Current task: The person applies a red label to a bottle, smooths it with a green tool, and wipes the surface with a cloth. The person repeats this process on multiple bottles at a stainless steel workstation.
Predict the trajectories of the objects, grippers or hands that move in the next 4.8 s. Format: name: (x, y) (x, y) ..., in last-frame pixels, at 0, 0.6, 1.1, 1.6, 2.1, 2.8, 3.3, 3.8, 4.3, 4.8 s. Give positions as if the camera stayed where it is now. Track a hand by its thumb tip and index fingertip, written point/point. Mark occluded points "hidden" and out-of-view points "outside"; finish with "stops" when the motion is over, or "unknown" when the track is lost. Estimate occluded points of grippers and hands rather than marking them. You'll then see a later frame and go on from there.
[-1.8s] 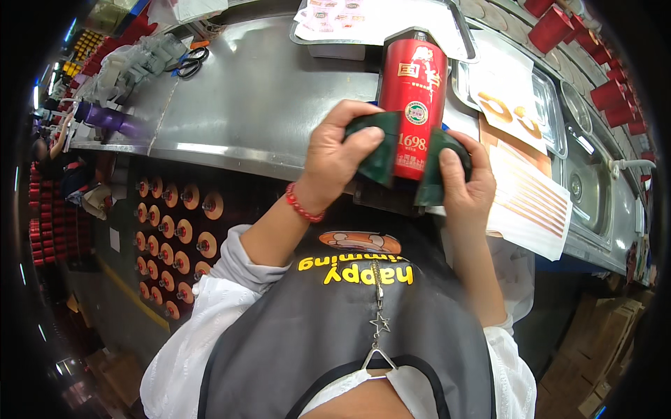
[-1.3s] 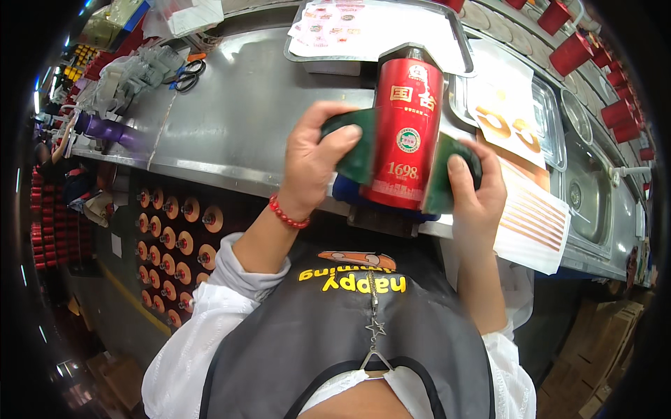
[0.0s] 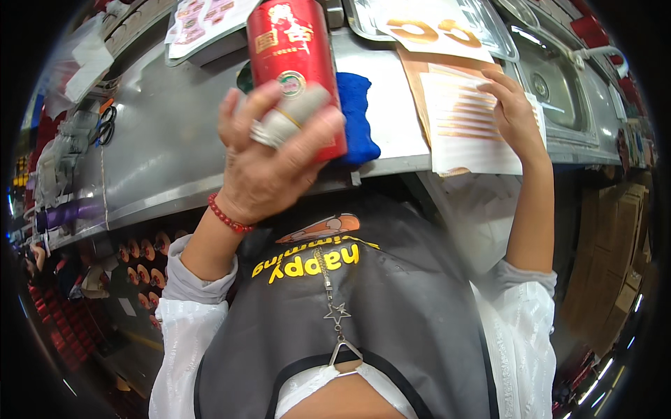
thin gold decal strip: hidden (498, 142) (488, 151) (488, 155) (369, 174) (315, 155) (324, 152) stops
left hand: (324, 164)/(329, 114) (325, 161)/(264, 90) (321, 156)/(255, 90) (318, 157)/(256, 87) (354, 190)/(346, 146) (268, 146)/(282, 161) (296, 155)/(282, 161) stops
right hand: (498, 96)/(482, 82) (489, 145)/(486, 133) (486, 158)/(489, 152) (487, 158)/(492, 157) (385, 171)/(392, 163) (345, 135)/(354, 142) (343, 142)/(365, 145) stops

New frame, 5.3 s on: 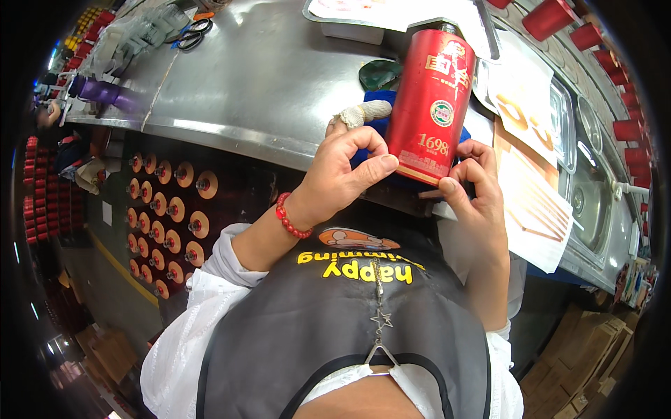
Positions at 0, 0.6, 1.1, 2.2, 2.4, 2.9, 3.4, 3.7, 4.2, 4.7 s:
thin gold decal strip: (418, 176) (419, 174) (421, 173) (431, 179) (433, 181) (429, 180) (453, 189) (432, 180) (437, 182) (439, 182)
left hand: (393, 165)/(380, 164) (389, 163)/(381, 163) (367, 164)/(372, 145) (416, 182)/(448, 170) (395, 181)/(417, 177) (410, 175)/(428, 161) (416, 193)/(438, 194) (396, 181)/(410, 177) (413, 179)/(433, 172) (387, 188)/(404, 199)
right hand: (440, 175)/(449, 187) (443, 179)/(457, 189) (447, 180)/(461, 188) (442, 188)/(449, 189) (452, 196)/(461, 198) (456, 195)/(462, 198) (461, 195)/(465, 199) stops

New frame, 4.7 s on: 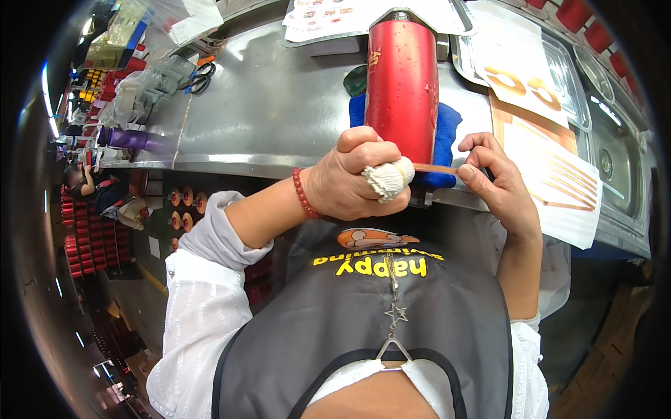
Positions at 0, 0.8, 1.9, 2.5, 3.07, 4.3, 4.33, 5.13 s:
thin gold decal strip: (432, 169) (437, 169) (420, 165) (417, 165) (407, 164) (413, 166) stops
left hand: (383, 184)/(397, 192) (388, 179)/(399, 190) (379, 178)/(388, 187) (378, 182)/(391, 189) (388, 168)/(396, 153) (393, 161)/(385, 111) (393, 161)/(385, 111) (377, 180)/(372, 156)
right hand: (458, 172)/(468, 179) (455, 174)/(465, 180) (446, 172)/(455, 178) (437, 172)/(449, 173) (430, 182)/(442, 176) (424, 179)/(439, 175) (424, 179)/(439, 175) unknown

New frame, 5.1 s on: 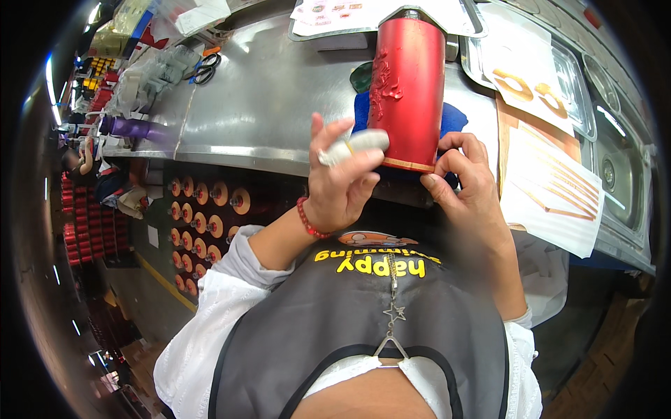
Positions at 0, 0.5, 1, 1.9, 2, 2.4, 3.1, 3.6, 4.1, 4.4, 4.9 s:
thin gold decal strip: (417, 166) (418, 166) (415, 166) (419, 166) (420, 166) (421, 166) (399, 172) stops
left hand: (379, 178)/(376, 154) (398, 155)/(384, 105) (394, 160)/(380, 107) (417, 182)/(440, 178) (401, 175)/(425, 169) (381, 169)/(405, 170) (394, 177)/(381, 106) (391, 175)/(381, 105) (395, 169)/(387, 113) (405, 173)/(377, 95) (400, 194)/(419, 118)

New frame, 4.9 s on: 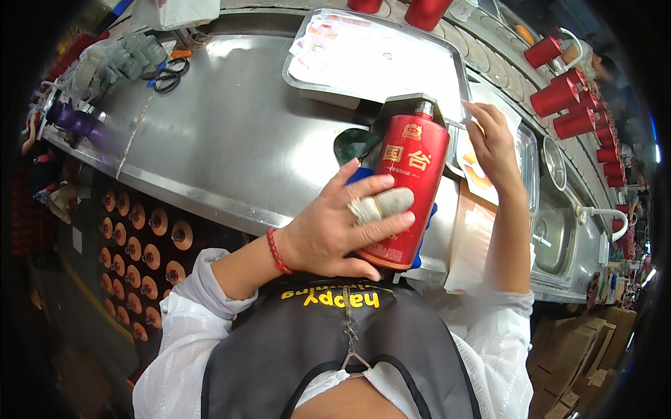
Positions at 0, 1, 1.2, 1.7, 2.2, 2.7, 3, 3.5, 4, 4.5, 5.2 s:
red bottle with gold lettering: (405, 189) (189, 316) (188, 319) (239, 295) (241, 296) (220, 328) (234, 304) (235, 301) (185, 358) (167, 336) hidden
dark green scraper: hidden (281, 297) (240, 284) (290, 303) (293, 268) (250, 299) (258, 335) (255, 334) (252, 333) (297, 261) (470, 55)
left hand: (380, 282)/(408, 219) (115, 302)/(124, 292) (130, 320)/(134, 314) (181, 284)/(188, 278) (185, 292)/(193, 288) (171, 332)/(177, 326) (186, 293)/(195, 290) (185, 284)/(195, 282) (158, 367)/(161, 368) (159, 336)/(161, 344) (142, 283)/(132, 279)
right hand: (471, 124)/(465, 103) (272, 301)/(241, 264) (236, 285)/(234, 271) (282, 301)/(280, 290) (286, 267)/(288, 259) (249, 300)/(242, 291) (284, 336)/(253, 342) (274, 354)/(261, 358) (257, 337)/(249, 330) (292, 263)/(298, 245) (455, 14)/(448, 7)

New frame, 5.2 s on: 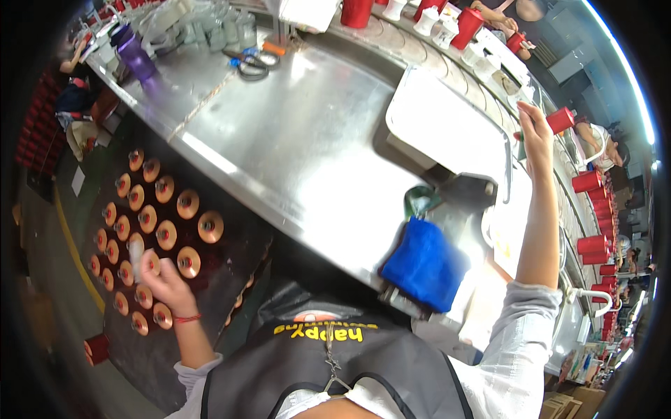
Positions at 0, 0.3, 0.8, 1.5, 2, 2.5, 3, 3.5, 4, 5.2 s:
plain red bottle: hidden (442, 12) (409, 22) (423, 153) (397, 194) (375, 193) (372, 193) (369, 188) (401, 193) (422, 212)
gold ring decal: hidden hidden hidden hidden (502, 215) (513, 193) (517, 198) (522, 202) (527, 198) (431, 207)
left hand: (161, 258)/(150, 250) (315, 206)/(314, 195) (311, 210)/(312, 204) (432, 209)/(381, 96) (393, 238)/(348, 134) (361, 231)/(320, 130) (359, 232)/(322, 131) (358, 232)/(326, 138) (408, 214)/(372, 130) (409, 211)/(408, 162)
right hand: (521, 111)/(516, 103) (442, 29)/(441, 14) (420, 2)/outside (426, 116)/(448, 110) (524, 205)/(516, 196) (519, 202)/(519, 195) (523, 200)/(529, 196) (529, 199)/(531, 196) (534, 192)/(534, 200) (462, 205)/(455, 205)

